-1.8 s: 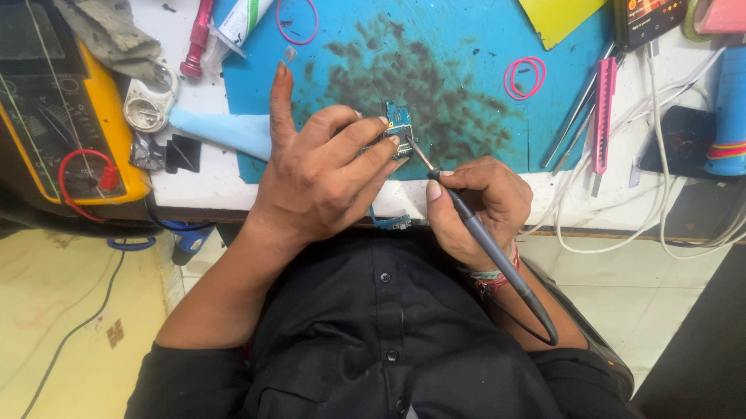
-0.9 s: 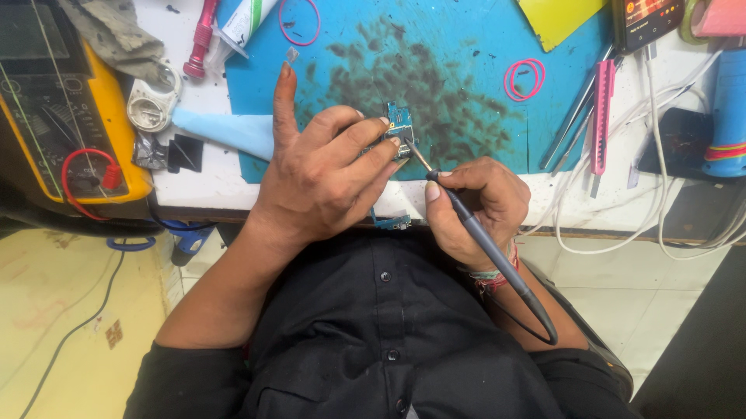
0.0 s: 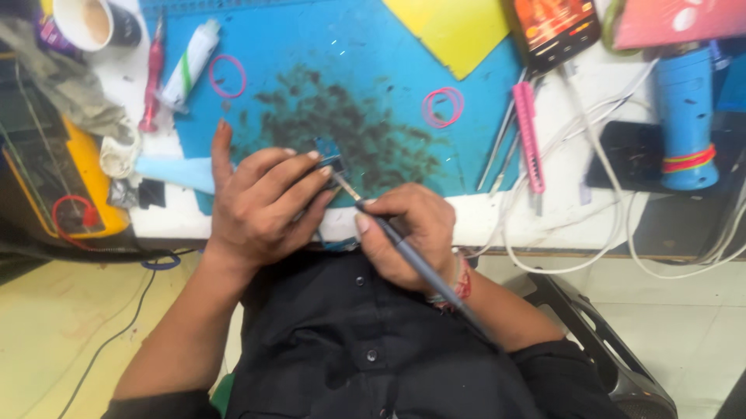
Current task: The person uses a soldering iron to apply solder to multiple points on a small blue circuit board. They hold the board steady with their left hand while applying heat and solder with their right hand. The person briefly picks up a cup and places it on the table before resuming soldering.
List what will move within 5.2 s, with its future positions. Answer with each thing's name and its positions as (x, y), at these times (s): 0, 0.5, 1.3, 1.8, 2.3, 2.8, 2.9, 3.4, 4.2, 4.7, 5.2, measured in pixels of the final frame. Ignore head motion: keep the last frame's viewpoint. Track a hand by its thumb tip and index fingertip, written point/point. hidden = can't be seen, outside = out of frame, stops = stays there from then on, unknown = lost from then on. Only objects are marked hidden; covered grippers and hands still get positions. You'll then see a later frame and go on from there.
grey soldering iron: (410, 253) (415, 256) (412, 252) (468, 243) (462, 254) (458, 261) (457, 261) (456, 263) (431, 271) (422, 268) (419, 259)
small blue circuit board: (328, 164) (320, 190) (315, 186) (368, 173) stops
left hand: (328, 189)/(323, 174) (327, 196)/(325, 179) (313, 216)/(306, 208) (281, 334)/(264, 355) (265, 308)/(281, 284) (270, 296)/(290, 275) (271, 295)/(291, 276) (294, 289)/(277, 293) (340, 223)/(328, 192) stops
right hand: (360, 217)/(374, 206) (359, 224)/(372, 210) (370, 221)/(383, 206) (452, 189)/(468, 172) (444, 213)/(460, 196) (440, 222)/(458, 204) (439, 223)/(457, 205) (430, 222)/(448, 207) (394, 235)/(403, 227) (386, 229)/(395, 223) (384, 219)/(396, 213)

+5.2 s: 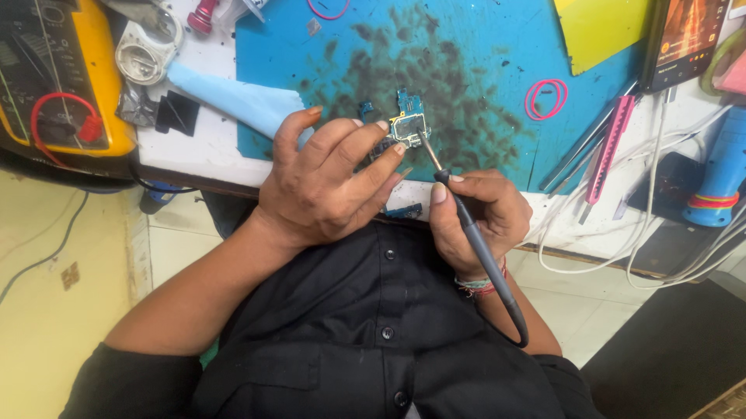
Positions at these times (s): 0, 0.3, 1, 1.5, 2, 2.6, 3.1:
left hand: (394, 178)/(396, 147) (393, 177)/(394, 148) (393, 179)/(393, 151) (394, 178)/(393, 151) (387, 185)/(385, 145) (361, 210)/(351, 169) outside
right hand: (442, 187)/(458, 182) (449, 185)/(467, 183) (444, 179)/(460, 175) (451, 180)/(469, 173) (454, 185)/(472, 176) stops

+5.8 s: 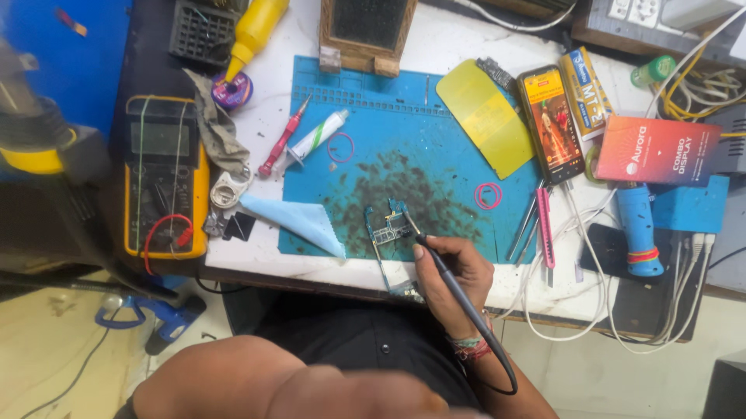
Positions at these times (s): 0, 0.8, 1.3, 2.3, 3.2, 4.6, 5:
grey soldering iron: (456, 289) (452, 287) (452, 287) (465, 288) (578, 224) (577, 230) (563, 269)
small blue circuit board: (390, 229) (390, 229) (390, 229) (399, 228) (401, 225) (405, 228) (407, 227)
paper cup of tea: hidden (334, 150) (318, 150) stops
left hand: outside (358, 172)/(323, 131) (342, 167)/(308, 138) (400, 247)/(404, 220) stops
right hand: (420, 248)/(430, 240) (420, 248)/(430, 241) (420, 248)/(431, 240) (439, 257)/(451, 246) (543, 197)/(591, 181) (544, 204)/(586, 184) (545, 228)/(572, 199)

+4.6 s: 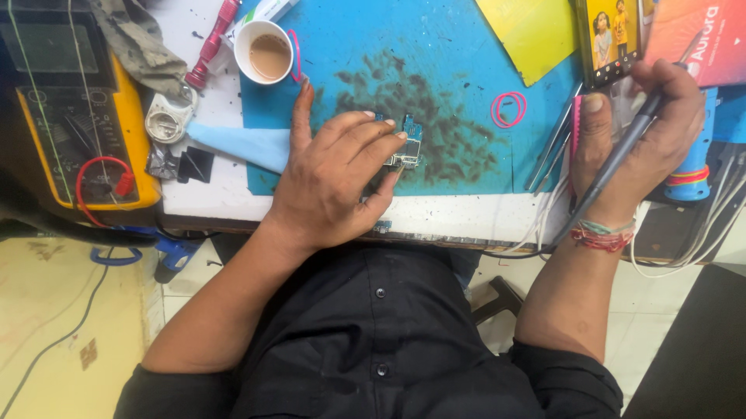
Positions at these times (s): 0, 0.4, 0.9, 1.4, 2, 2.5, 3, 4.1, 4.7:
grey soldering iron: (627, 142) (606, 198) (487, 243) (480, 249) (503, 252) (486, 249) (476, 241) stops
left hand: (396, 176)/(400, 140) (395, 176)/(399, 140) (394, 175)/(395, 144) (387, 177)/(391, 153) (385, 176)/(407, 143) (398, 184)/(396, 140) (392, 183)/(391, 169) stops
right hand: (585, 109)/(651, 75) (590, 143)/(631, 99) (446, 199)/(460, 193) (439, 205)/(452, 202) (466, 207)/(479, 203) (445, 208)/(457, 203) (434, 200)/(450, 197) stops

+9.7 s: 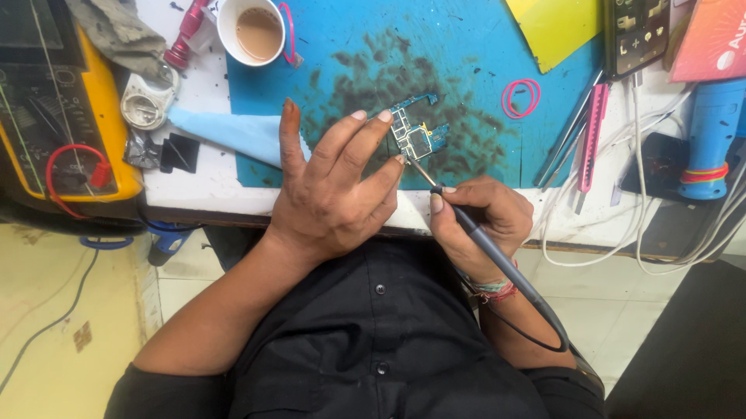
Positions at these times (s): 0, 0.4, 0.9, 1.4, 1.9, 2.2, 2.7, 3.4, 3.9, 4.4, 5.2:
grey soldering iron: (487, 242) (486, 242) (488, 247) (530, 244) (641, 151) (640, 143) (648, 125) (633, 134) (639, 111) (632, 104) (618, 107)
left hand: (394, 181)/(390, 165) (393, 182)/(391, 164) (392, 183)/(390, 166) (389, 180)/(393, 163) (391, 181)/(395, 164) (397, 184)/(397, 166) (395, 184)/(397, 166) (396, 181)/(396, 164) (396, 184)/(395, 167) (395, 185)/(396, 166) (404, 201)/(384, 181)
right hand: (436, 198)/(450, 194) (437, 197)/(451, 196) (438, 199)/(453, 197) (512, 179)/(531, 157) (590, 107)/(661, 77) (587, 102)/(673, 61) (593, 84)/(683, 30) (585, 101)/(668, 58) (584, 87)/(663, 28) (584, 68)/(655, 23) (575, 73)/(652, 27)

